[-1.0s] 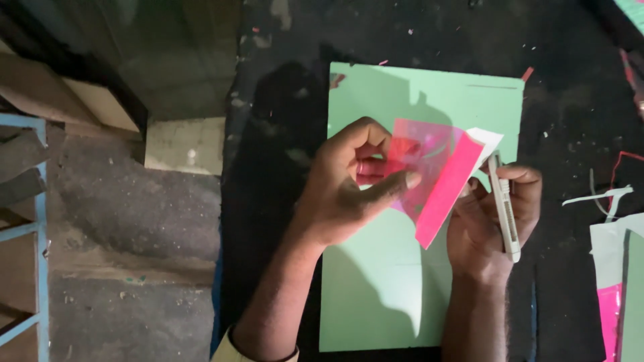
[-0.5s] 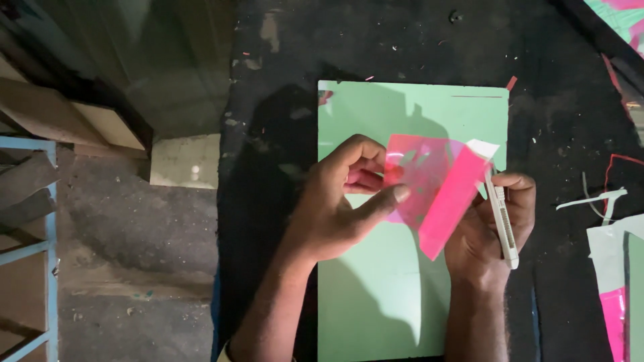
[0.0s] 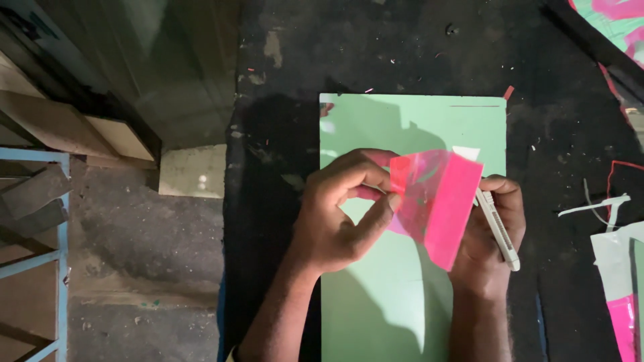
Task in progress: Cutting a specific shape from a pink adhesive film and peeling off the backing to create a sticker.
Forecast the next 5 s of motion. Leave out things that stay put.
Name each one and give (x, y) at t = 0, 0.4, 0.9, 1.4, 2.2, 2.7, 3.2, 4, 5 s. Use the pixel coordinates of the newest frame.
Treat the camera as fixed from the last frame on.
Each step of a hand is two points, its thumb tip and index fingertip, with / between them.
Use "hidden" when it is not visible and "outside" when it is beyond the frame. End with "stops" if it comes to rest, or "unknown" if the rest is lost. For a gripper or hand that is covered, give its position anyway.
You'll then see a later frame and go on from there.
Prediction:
pink adhesive film with white backing: (437, 203) (429, 191) (419, 190) (436, 212) (466, 192) (458, 188) (439, 196) (448, 173) (468, 231)
white utility knife: (496, 225) (504, 214) (508, 254) (491, 257) (486, 277) (482, 274) (507, 254) (464, 252) (502, 210)
left hand: (392, 198)/(392, 194) (391, 208)/(393, 200) (406, 222)/(401, 210) (427, 221)/(409, 218) (437, 205)/(417, 212) (433, 204)/(419, 209) (408, 192)/(398, 194) (390, 169)/(397, 160) (423, 200)/(433, 207)
right hand: (460, 202)/(480, 186) (489, 198)/(501, 181) (457, 223)/(503, 223) (426, 232)/(483, 230) (428, 224)/(496, 251) (428, 218)/(493, 246) (427, 237)/(516, 241) (420, 217)/(474, 226) (492, 192)/(476, 174)

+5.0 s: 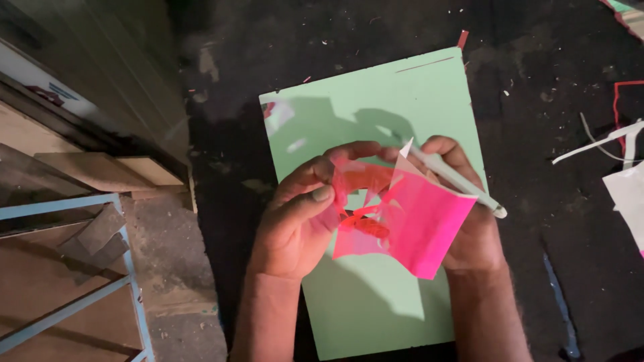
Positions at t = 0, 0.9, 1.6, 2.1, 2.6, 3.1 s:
pink adhesive film with white backing: (401, 212) (409, 209) (408, 215) (425, 219) (412, 227) (413, 234)
white utility knife: (456, 181) (478, 178) (471, 179) (481, 177) (462, 182) (462, 182)
left hand: (320, 192)/(334, 196) (345, 189)/(351, 186) (349, 194)/(344, 190) (352, 211)/(346, 172) (346, 188)/(335, 188) (358, 189)/(324, 208)
right hand: (433, 165)/(427, 148) (437, 188)/(456, 168) (460, 180)/(454, 169) (467, 174)/(467, 172) (454, 199)/(450, 171) (457, 208)/(454, 183)

